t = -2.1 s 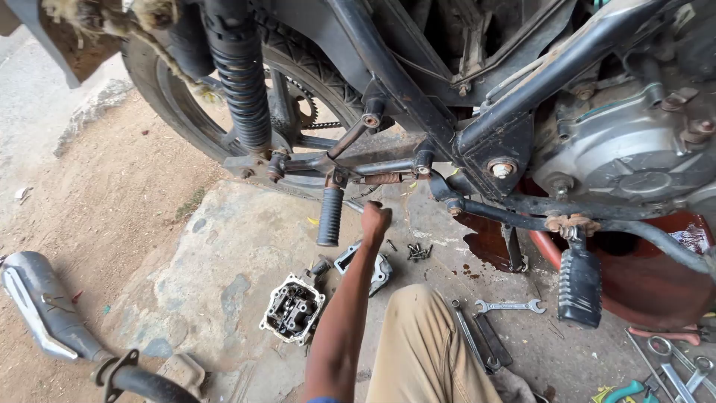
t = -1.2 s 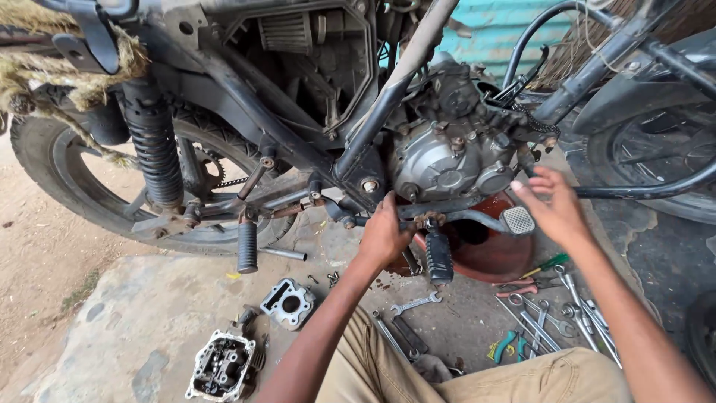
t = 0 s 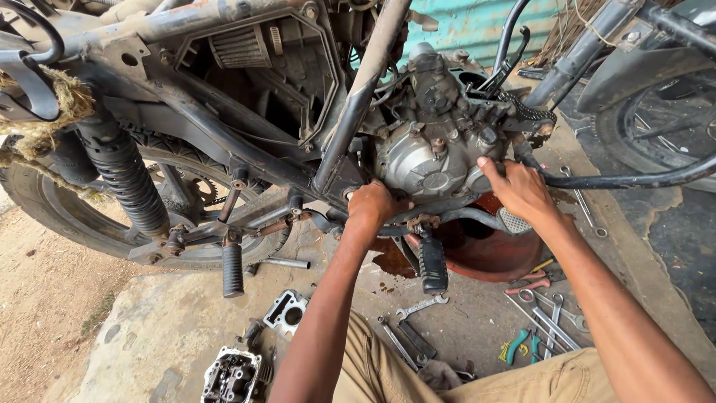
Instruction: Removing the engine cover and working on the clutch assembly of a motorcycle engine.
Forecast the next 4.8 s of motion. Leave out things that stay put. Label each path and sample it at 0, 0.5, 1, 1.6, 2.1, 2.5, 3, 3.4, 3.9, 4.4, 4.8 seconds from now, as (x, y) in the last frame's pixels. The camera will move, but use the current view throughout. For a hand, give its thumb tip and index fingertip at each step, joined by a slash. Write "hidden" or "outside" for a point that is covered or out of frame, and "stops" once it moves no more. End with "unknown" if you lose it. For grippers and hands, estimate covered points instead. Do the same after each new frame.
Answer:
grey metal engine cover: (441, 160) (435, 163) (437, 169) (434, 177) (433, 178) (433, 175) (428, 170) (434, 170) (432, 171) (435, 172) (431, 166)
left hand: (412, 206)/(375, 192) (406, 212)/(375, 199) (395, 213)/(371, 200) (382, 216)/(380, 213) (388, 219)/(374, 212) (394, 218)/(376, 210) (393, 214)/(388, 217) (394, 216)/(376, 209) (392, 216)/(380, 207) (394, 217)/(385, 209) (394, 215)/(390, 207)
right hand: (483, 164)/(499, 184) (480, 166)/(501, 180) (483, 178)/(505, 189) (481, 180)/(504, 189) (479, 182)/(503, 193) (480, 180)/(505, 195) (471, 171)/(505, 177) (480, 175)/(506, 190) (474, 176)/(500, 190) (480, 175)/(501, 191) (470, 163)/(501, 175)

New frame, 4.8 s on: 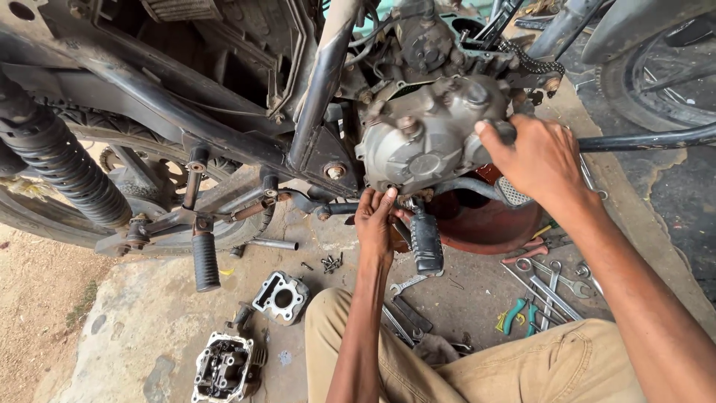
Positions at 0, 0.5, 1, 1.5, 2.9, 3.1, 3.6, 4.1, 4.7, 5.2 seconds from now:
grey metal engine cover: (434, 132) (432, 136) (438, 136) (433, 132) (449, 196) (456, 243) (459, 293) (454, 301) (460, 336) outside
left hand: (392, 190)/(387, 181) (393, 191)/(388, 184) (397, 192)/(388, 183) (395, 192)/(390, 184) (396, 230)/(391, 214) (393, 248)/(391, 209) (387, 280)/(378, 232) (349, 270)/(377, 250) (367, 308)/(386, 282) (450, 345)/(462, 316)
right hand: (480, 126)/(515, 140) (481, 133)/(512, 148) (488, 136)/(517, 140) (478, 133)/(513, 131) (495, 216)/(539, 181) (508, 270)/(552, 237) (504, 340)/(536, 302) (510, 327)/(525, 306) (546, 386)/(522, 341) outside

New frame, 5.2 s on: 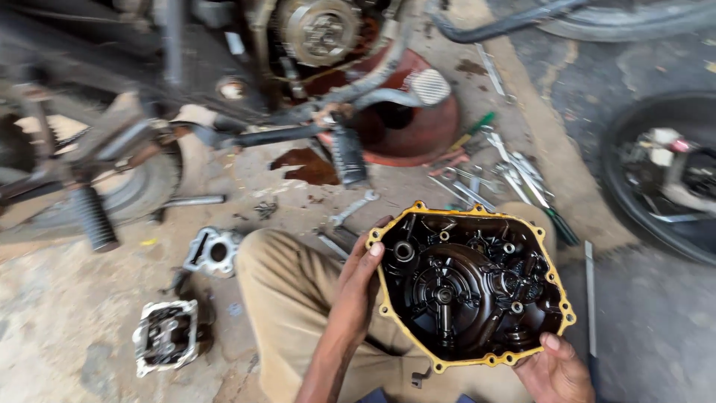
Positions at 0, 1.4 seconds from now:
grey metal engine cover: (470, 287) (706, 384)
right hand: (546, 337)/(527, 297) outside

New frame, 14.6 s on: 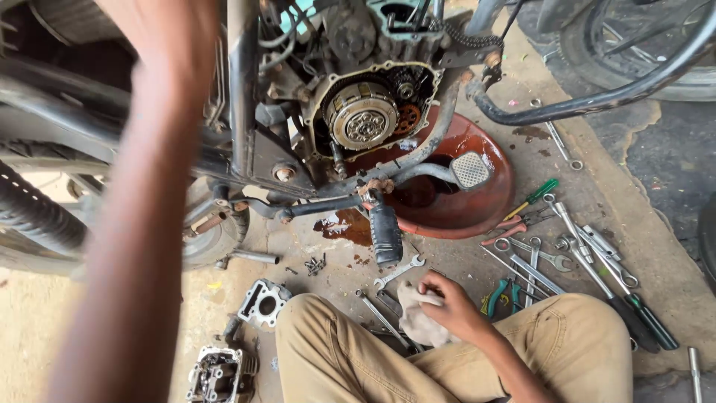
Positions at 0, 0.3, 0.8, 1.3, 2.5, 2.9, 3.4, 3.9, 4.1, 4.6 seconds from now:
grey cloth rag: (422, 316) (415, 338) (413, 363) (420, 359) (415, 375) (434, 399) (420, 363) (404, 355) (411, 344) (413, 330)
left hand: outside (365, 311)/(389, 292) (403, 353)/(443, 352) (403, 314)/(400, 297) (393, 315)/(416, 311) (371, 306)/(400, 292) (411, 323)/(418, 314) (400, 302)/(406, 306) (405, 299)/(412, 303) (411, 290)/(418, 294)
right hand: (420, 306)/(424, 295) (428, 334)/(421, 312) (434, 359)/(427, 344) (470, 371)/(429, 343) (416, 385)/(413, 347) (430, 386)/(432, 351) (421, 383)/(422, 330) (479, 245)/(478, 253) (479, 230)/(480, 233) (485, 226)/(499, 217)

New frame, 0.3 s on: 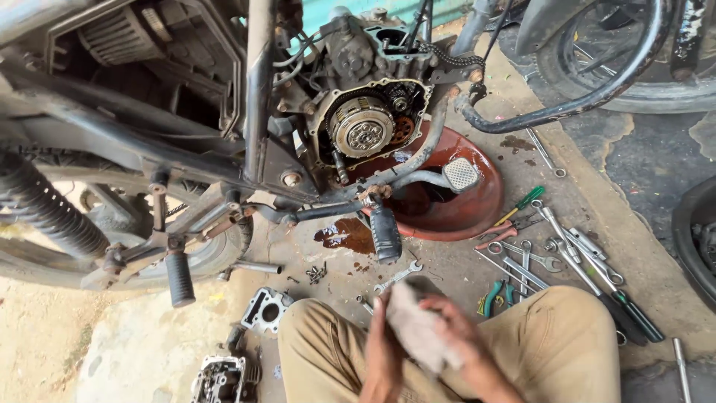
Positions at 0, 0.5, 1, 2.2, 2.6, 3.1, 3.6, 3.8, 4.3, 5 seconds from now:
grey cloth rag: (420, 327) (418, 354) (424, 349) (420, 366) (438, 384) (424, 355) (409, 357) (415, 347) (417, 333) (419, 335)
red plastic basin: (434, 185) (434, 185) (434, 185) (434, 185) (434, 185) (434, 185) (434, 185) (434, 185) (440, 192) (434, 202)
left hand: (375, 304)/(395, 288) (409, 344)/(446, 346) (409, 307)/(406, 292) (399, 309)/(420, 308) (380, 300)/(405, 291) (415, 322)/(421, 315) (404, 306)/(410, 311) (409, 304)/(415, 308) (415, 295)/(421, 300) (422, 307)/(420, 298)
right hand: (432, 322)/(425, 304) (438, 345)/(431, 334) (470, 357)/(432, 336) (421, 376)/(418, 341) (435, 371)/(435, 342) (426, 370)/(426, 318) (476, 249)/(475, 260) (476, 240)/(478, 244) (482, 237)/(494, 230) (428, 348)/(420, 318)

